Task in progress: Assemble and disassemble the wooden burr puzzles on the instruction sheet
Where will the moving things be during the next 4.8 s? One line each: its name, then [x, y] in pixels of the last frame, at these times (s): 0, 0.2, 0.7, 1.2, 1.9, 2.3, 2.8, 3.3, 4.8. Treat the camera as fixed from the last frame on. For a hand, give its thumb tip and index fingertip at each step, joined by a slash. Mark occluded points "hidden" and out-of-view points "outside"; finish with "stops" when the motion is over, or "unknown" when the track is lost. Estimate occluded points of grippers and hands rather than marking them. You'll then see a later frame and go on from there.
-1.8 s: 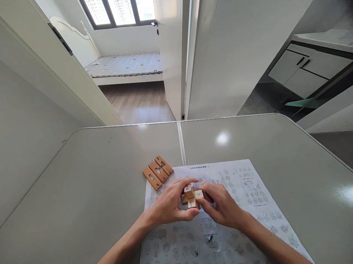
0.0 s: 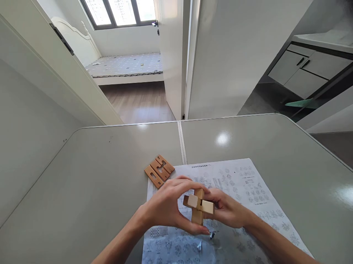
light wooden notched bar marked 1: [198, 211] [200, 206] [200, 203] [206, 219] [202, 182] [205, 183] [206, 185] [210, 197] [206, 162]
light wooden notched bar marked 2: [193, 201] [197, 195] [198, 190] [204, 204] [207, 178] [211, 177] [212, 178] [211, 186] [209, 150]
light wooden notched bar marked 3 and G: [205, 207] [207, 199] [208, 196] [216, 214] [194, 183] [198, 188] [199, 190] [201, 190] [194, 158]
left hand: [212, 238]/[209, 195] [212, 225]/[208, 189] [213, 222]/[212, 186] [220, 249]/[224, 205] [211, 201]/[205, 164] [217, 195]/[210, 176] [216, 197]/[208, 173] [218, 217]/[216, 174] [218, 178]/[210, 135]
right hand: [198, 213]/[199, 218] [199, 205]/[203, 210] [200, 201]/[204, 207] [208, 227]/[207, 236] [204, 190]/[204, 201] [211, 185]/[207, 200] [213, 184]/[205, 202] [203, 198]/[199, 207] [204, 159]/[212, 169]

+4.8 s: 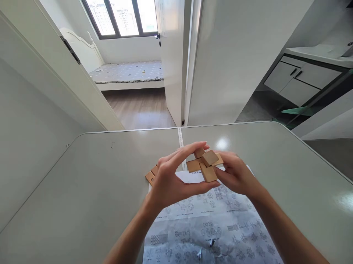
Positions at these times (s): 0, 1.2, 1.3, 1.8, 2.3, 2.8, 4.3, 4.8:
light wooden notched bar marked 1: [207, 169] [204, 170] [203, 170] [205, 167] [194, 158] [198, 156] [206, 158] [200, 160]
light wooden notched bar marked 2: [210, 158] [212, 165] [210, 160] [211, 157] [187, 146] [191, 145] [200, 160] [192, 156]
light wooden notched bar marked 3 and G: [195, 165] [195, 167] [194, 167] [195, 166] [205, 155] [211, 151] [217, 154] [210, 156]
left hand: [218, 185]/[210, 145] [206, 172]/[215, 152] [205, 171]/[214, 151] [204, 166]/[211, 148] [205, 172]/[197, 140] [206, 166]/[202, 143] [196, 150]/[202, 147] [210, 178]/[202, 148]
right hand: [204, 166]/[212, 176] [215, 171]/[194, 152] [208, 168]/[193, 153] [207, 164]/[192, 149] [208, 160]/[198, 154] [209, 158]/[204, 156] [210, 157]/[214, 155] [212, 162]/[209, 158]

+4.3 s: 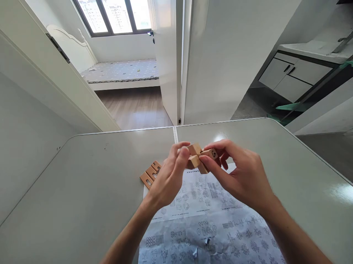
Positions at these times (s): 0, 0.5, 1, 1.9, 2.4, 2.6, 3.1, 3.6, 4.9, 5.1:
light wooden notched bar marked 1: [198, 158] [192, 161] [192, 160] [190, 164] [189, 164] [190, 162] [189, 162] [188, 160] [188, 158] [189, 154]
light wooden notched bar marked 2: [192, 161] [183, 157] [184, 156] [181, 159] [181, 159] [181, 159] [179, 160] [177, 157] [179, 156] [179, 155]
light wooden notched bar marked 3 and G: [208, 155] [201, 157] [202, 155] [201, 159] [201, 159] [201, 158] [199, 158] [198, 157] [196, 161] [196, 162]
left hand: [187, 151]/[195, 147] [202, 180]/[194, 148] [204, 178]/[192, 148] [204, 184]/[191, 151] [206, 185]/[191, 150] [207, 181]/[190, 148] [203, 183]/[188, 148] [205, 188]/[189, 145] [183, 158]/[183, 142] [190, 162]/[190, 147]
right hand: [202, 158]/[206, 155] [204, 163]/[201, 159] [204, 160]/[202, 156] [205, 165]/[201, 161] [204, 163]/[203, 161] [204, 161]/[202, 159] [203, 162]/[200, 158] [200, 167]/[195, 154] [198, 162]/[195, 159] [198, 161]/[196, 159]

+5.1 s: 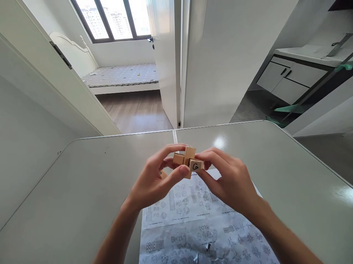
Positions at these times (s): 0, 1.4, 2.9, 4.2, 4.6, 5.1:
light wooden notched bar marked 1: [189, 158] [167, 179] [165, 194] stops
light wooden notched bar marked 2: [179, 159] [189, 156] [194, 177] [186, 169] [198, 166] [200, 170]
light wooden notched bar marked 3 and G: [196, 166] [202, 157] [201, 174] [196, 167] [199, 154] [200, 151]
left hand: [189, 167]/[189, 151] [172, 180]/[165, 187] [189, 176]/[184, 182] [186, 169]/[181, 173] [197, 172]/[186, 179] [199, 179]/[185, 183]
right hand: [197, 165]/[196, 163] [200, 164]/[204, 163] [200, 183]/[208, 185] [198, 182]/[209, 193] [198, 164]/[201, 168] [198, 163]/[210, 170]

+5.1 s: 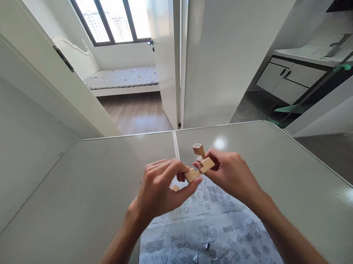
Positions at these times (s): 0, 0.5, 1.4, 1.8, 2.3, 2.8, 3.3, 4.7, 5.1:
light wooden notched bar marked 2: [199, 170] [181, 185] [177, 190] [170, 193] stops
light wooden notched bar marked 3 and G: [199, 151] [203, 165] [196, 178] [191, 186] [184, 191] [180, 192] [176, 196] stops
left hand: [197, 178]/[184, 182] [181, 183]/[174, 192] [174, 197]/[168, 201] [163, 176]/[156, 184] [143, 153]/[142, 161] [144, 155]/[143, 162] [148, 160]/[147, 166] [149, 167]/[148, 171] [149, 168]/[148, 171]
right hand: [197, 163]/[209, 170] [205, 173]/[218, 180] [204, 187]/[213, 191] [200, 192]/[206, 202] [185, 198]/[196, 207] [178, 200]/[191, 210] [191, 194]/[197, 204] [197, 192]/[203, 204] [198, 191]/[202, 203]

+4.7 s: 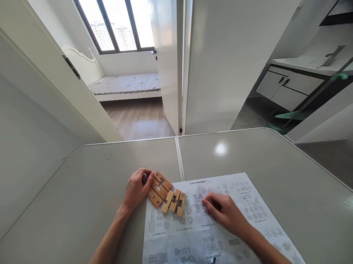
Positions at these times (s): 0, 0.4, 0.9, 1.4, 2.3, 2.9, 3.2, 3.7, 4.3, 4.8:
left hand: [153, 174]/[152, 177] [153, 174]/[151, 177] [152, 174]/[151, 177] [152, 174]/[151, 177] [152, 174]/[151, 177] [152, 173]/[152, 175] [154, 179]/[161, 175] [152, 177]/[158, 176] [152, 177]/[157, 180] [152, 177]/[154, 184]

